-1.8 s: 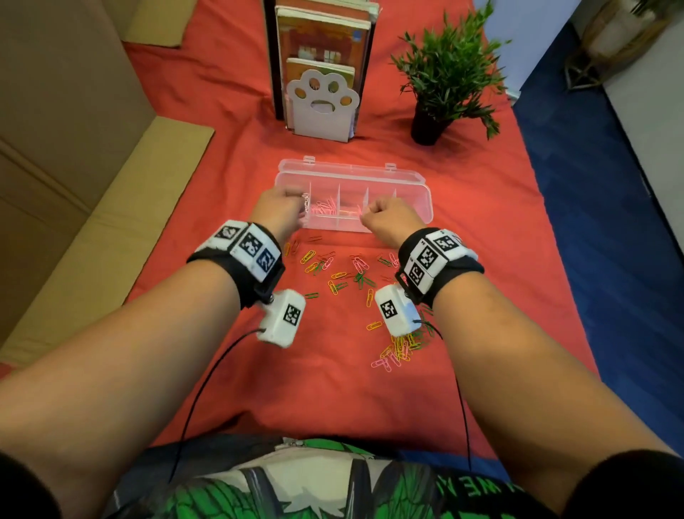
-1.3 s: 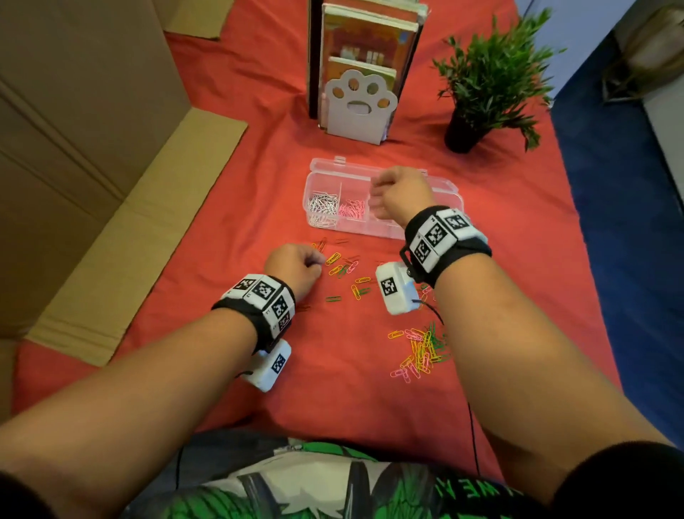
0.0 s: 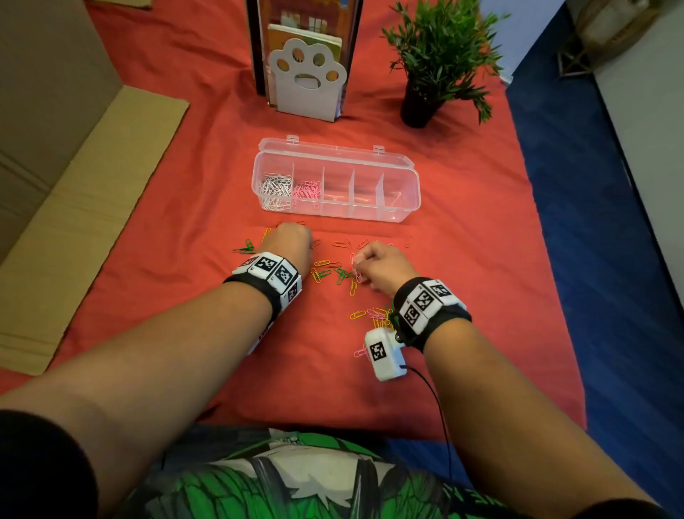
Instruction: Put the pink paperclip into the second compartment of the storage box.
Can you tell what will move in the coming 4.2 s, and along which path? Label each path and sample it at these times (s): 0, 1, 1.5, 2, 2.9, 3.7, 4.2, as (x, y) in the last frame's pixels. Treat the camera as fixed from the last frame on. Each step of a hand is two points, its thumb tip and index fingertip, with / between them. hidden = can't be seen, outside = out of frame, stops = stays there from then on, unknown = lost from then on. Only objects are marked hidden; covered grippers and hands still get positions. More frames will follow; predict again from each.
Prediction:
left hand: (306, 249)/(305, 249) (349, 249)/(335, 248) (339, 251)/(334, 252) (335, 255)/(336, 241) (375, 261)/(373, 257) (364, 260)/(358, 254) (344, 258)/(345, 258)
right hand: (359, 264)/(355, 264) (381, 246)/(391, 233) (378, 245)/(383, 233) (402, 241)/(399, 235) (411, 278)/(405, 267) (389, 270)/(393, 268) (377, 260)/(382, 259)

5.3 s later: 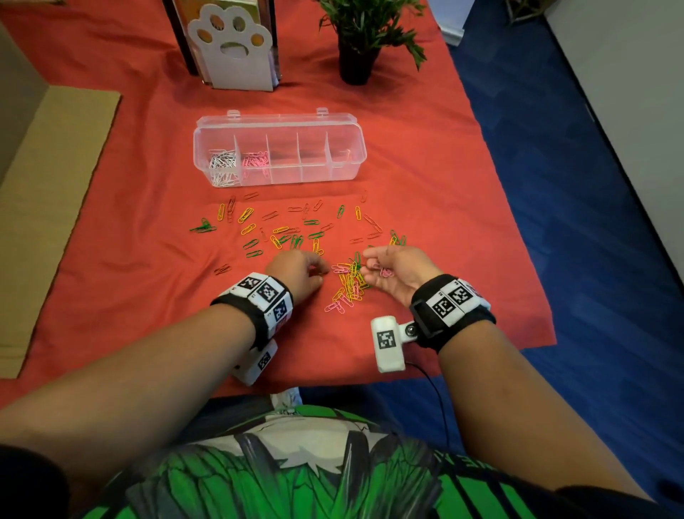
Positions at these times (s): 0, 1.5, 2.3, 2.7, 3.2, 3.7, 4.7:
bunch of pink paperclips: (386, 273) hidden hidden hidden hidden (371, 287) hidden
left hand: (320, 278)/(326, 269) (296, 257)/(309, 248) (332, 303)/(325, 291) (314, 290)/(308, 286) (301, 286)/(300, 283) (306, 291)/(299, 285) (339, 266)/(335, 267)
right hand: (381, 263)/(366, 255) (353, 252)/(354, 248) (360, 288)/(350, 283) (338, 299)/(352, 289) (352, 292)/(350, 281) (359, 277)/(360, 282) (355, 300)/(358, 305)

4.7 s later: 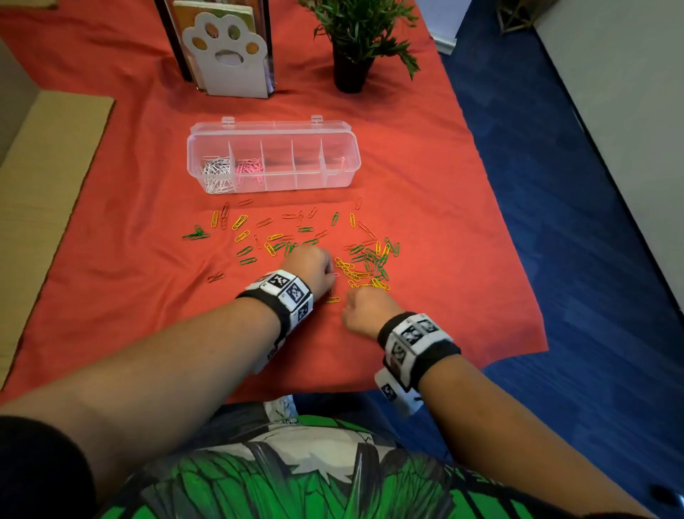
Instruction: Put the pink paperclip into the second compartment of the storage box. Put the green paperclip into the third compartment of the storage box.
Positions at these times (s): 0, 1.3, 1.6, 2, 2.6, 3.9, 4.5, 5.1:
bunch of pink paperclips: hidden (318, 199) (316, 183) (266, 127) hidden hidden hidden hidden
bunch of pink paperclips: hidden (243, 177) (236, 157) hidden hidden hidden hidden hidden
left hand: (333, 273)/(329, 274) (242, 161)/(246, 159) (234, 141)/(237, 130) (197, 207)/(202, 193) (232, 251)/(235, 243) (243, 239)/(241, 246) (240, 243)/(237, 237) (198, 231)/(190, 228)
right hand: (349, 307)/(352, 312) (325, 212)/(310, 186) (320, 202)/(303, 178) (265, 144)/(247, 126) (291, 209)/(282, 213) (331, 223)/(324, 224) (305, 228)/(309, 220) (310, 225)/(308, 214)

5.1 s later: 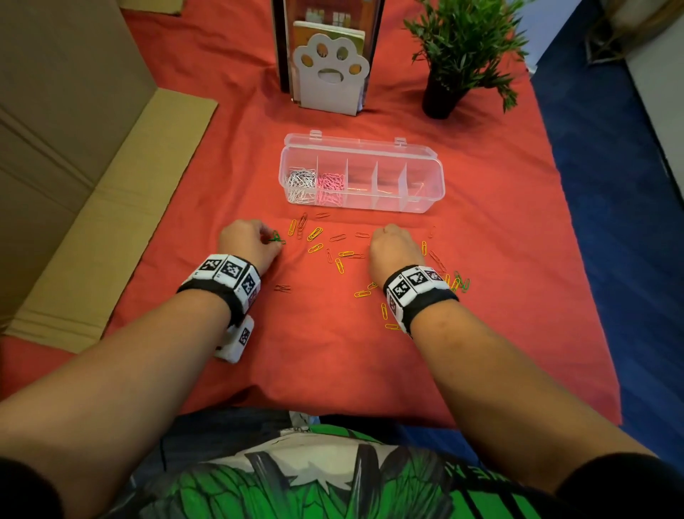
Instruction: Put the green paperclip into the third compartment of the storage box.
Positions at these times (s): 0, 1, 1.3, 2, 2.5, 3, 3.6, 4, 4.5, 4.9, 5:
bunch of green paperclips: hidden hidden hidden (464, 246) hidden hidden hidden hidden hidden (479, 314) (479, 323)
bunch of green paperclips: hidden hidden hidden (346, 258) hidden hidden (372, 274) (376, 287) (383, 302) (387, 314) (399, 320)
left hand: (278, 239)/(270, 234) (332, 255)/(320, 267) (328, 275)/(325, 272) (356, 236)/(364, 245) (379, 258)/(378, 254) (371, 263)/(363, 262) (378, 268)/(393, 260) (431, 297)/(424, 294) (379, 284)/(376, 290) (404, 294)/(416, 304) (414, 300)/(424, 312)
right hand: (384, 248)/(381, 237) (423, 250)/(414, 252) (407, 238)/(421, 242) (470, 247)/(465, 241) (439, 272)/(437, 277) (428, 268)/(433, 270) (460, 296)/(455, 297) (439, 315)/(441, 310) (446, 313)/(447, 314) (480, 299)/(475, 298) (470, 304)/(471, 305)

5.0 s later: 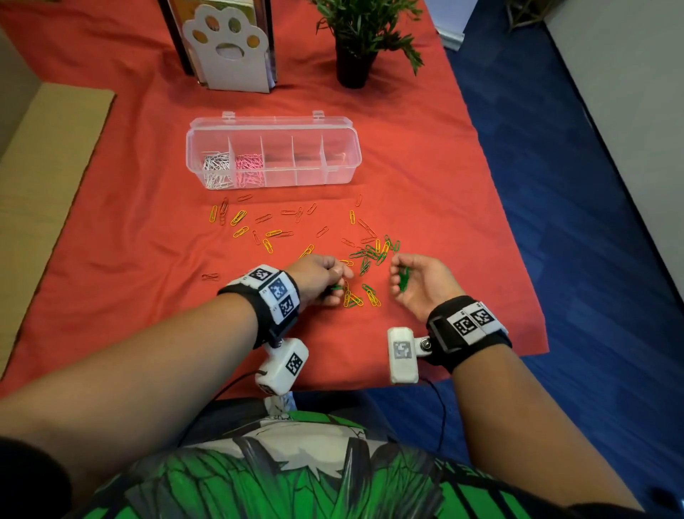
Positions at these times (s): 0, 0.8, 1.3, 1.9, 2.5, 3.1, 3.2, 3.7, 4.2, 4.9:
bunch of green paperclips: (404, 279) hidden hidden (389, 272) (338, 230) (325, 195) (306, 169) hidden hidden hidden
bunch of green paperclips: (332, 289) hidden hidden (314, 282) (255, 199) (268, 151) (268, 151) hidden hidden hidden
left hand: (342, 267)/(351, 277) (354, 299)/(357, 291) (337, 285)/(340, 280) (332, 265)/(333, 270) (253, 179)/(271, 177) (238, 137)/(230, 128) (227, 159)/(232, 149) (279, 260)/(282, 255) (319, 293)/(322, 288) (313, 254)/(327, 251)
right hand: (395, 262)/(394, 263) (370, 293)/(371, 285) (378, 281)/(382, 276) (376, 256)/(369, 244) (333, 216)/(318, 209) (331, 187)/(312, 179) (317, 161)/(295, 154) (323, 169)/(305, 167) (413, 245)/(414, 251) (389, 246)/(390, 240)

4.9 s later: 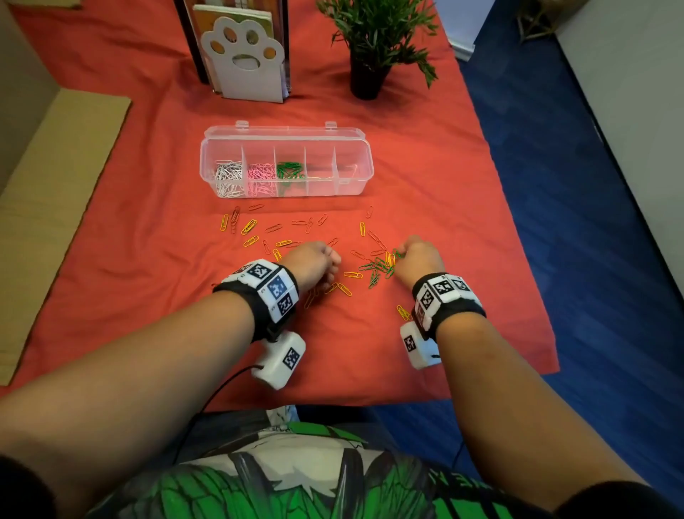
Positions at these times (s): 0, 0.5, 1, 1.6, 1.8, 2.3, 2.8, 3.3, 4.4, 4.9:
bunch of green paperclips: hidden hidden hidden hidden hidden (389, 265) (417, 267) hidden hidden hidden
left hand: (323, 266)/(337, 264) (369, 265)/(368, 257) (356, 253)/(355, 259) (356, 241)/(363, 245) (371, 251)/(370, 260) (368, 277)/(364, 273) (358, 264)/(359, 261) (345, 243)/(352, 251) (340, 258)/(342, 253) (378, 275)/(381, 263)
right hand: (399, 259)/(400, 253) (403, 261)/(393, 259) (400, 259)/(393, 250) (406, 264)/(394, 264) (396, 275)/(385, 262) (391, 267)/(389, 266) (412, 250)/(410, 257) (374, 272)/(373, 259) (378, 269)/(381, 268) (403, 253)/(406, 255)

